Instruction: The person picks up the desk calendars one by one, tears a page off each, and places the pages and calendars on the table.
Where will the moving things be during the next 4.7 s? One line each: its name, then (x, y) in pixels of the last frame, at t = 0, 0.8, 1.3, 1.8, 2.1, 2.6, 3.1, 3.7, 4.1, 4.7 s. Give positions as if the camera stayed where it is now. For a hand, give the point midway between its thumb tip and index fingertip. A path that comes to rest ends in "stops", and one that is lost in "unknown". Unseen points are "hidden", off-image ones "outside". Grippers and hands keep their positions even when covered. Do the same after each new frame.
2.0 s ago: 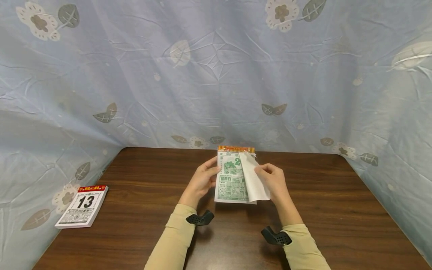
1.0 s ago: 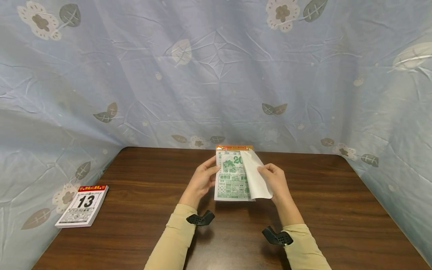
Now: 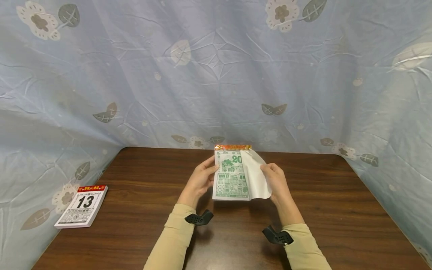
calendar page with food picture: (256, 176) (256, 184) (257, 185) (259, 184) (259, 184) (261, 182) (263, 182) (265, 182) (266, 181) (265, 177)
right hand: (260, 168) (254, 168) (255, 170) (259, 171) (260, 171) (261, 171) (262, 170) (263, 170) (264, 165) (272, 162)

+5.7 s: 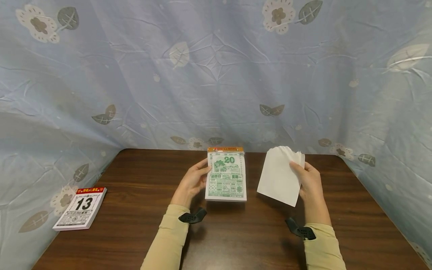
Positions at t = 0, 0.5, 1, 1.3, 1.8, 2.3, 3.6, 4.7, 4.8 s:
green-print tear-off calendar: (226, 174) (230, 176) (239, 180) (244, 183) (250, 182) (255, 181) stops
calendar page with food picture: (281, 175) (292, 176) (302, 175) (305, 175) (311, 176) (317, 176) (313, 173) (308, 187) (308, 188)
left hand: (211, 161) (216, 164) (223, 167) (228, 169) (234, 169) (239, 168) (237, 169) stops
right hand: (290, 161) (300, 160) (311, 160) (314, 161) (319, 162) (326, 161) (317, 170) (291, 188) (290, 188)

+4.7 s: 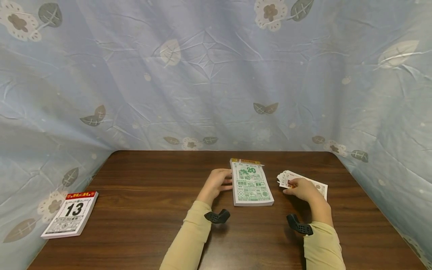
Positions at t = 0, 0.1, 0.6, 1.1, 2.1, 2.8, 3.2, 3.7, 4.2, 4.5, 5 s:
left hand: (232, 170) (232, 170) (232, 171) (230, 170) (230, 170) (232, 170) (231, 168) (226, 161) (210, 154) (193, 156) (158, 163)
right hand: (286, 186) (285, 187) (283, 183) (282, 179) (280, 178) (280, 178) (281, 174) (281, 165) (272, 158) (256, 161) (227, 171)

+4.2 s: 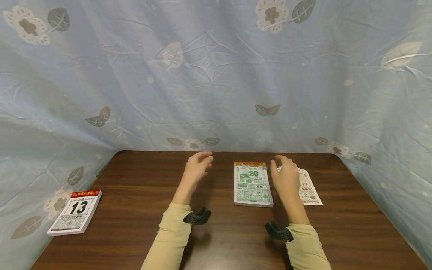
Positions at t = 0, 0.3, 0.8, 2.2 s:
left hand: (212, 155) (195, 156) (161, 163) (78, 188)
right hand: (273, 160) (257, 162) (229, 172) (167, 191)

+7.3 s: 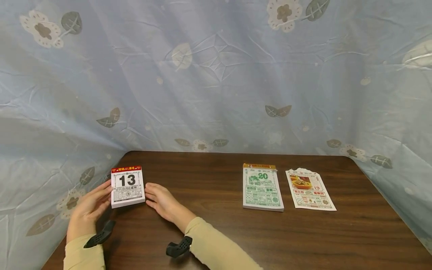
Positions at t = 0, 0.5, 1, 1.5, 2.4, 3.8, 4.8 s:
small black-print calendar with red header: (128, 186) (139, 183) (150, 181) (161, 180) (184, 179) (195, 177) (196, 177)
left hand: (113, 184) (125, 180) (136, 178) (147, 177) (171, 175) (181, 175) (181, 174)
right hand: (146, 185) (159, 182) (170, 181) (179, 180) (201, 181) (194, 183) (191, 189)

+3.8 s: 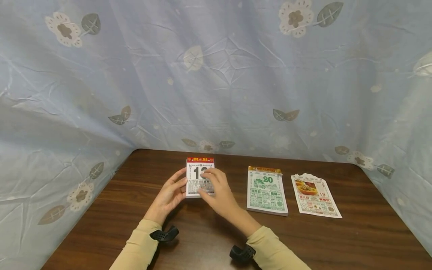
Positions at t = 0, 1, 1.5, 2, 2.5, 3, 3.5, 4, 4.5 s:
right hand: (199, 183) (196, 188) (198, 189) (199, 191) (204, 186) (207, 184) (208, 182) (211, 180) (216, 176)

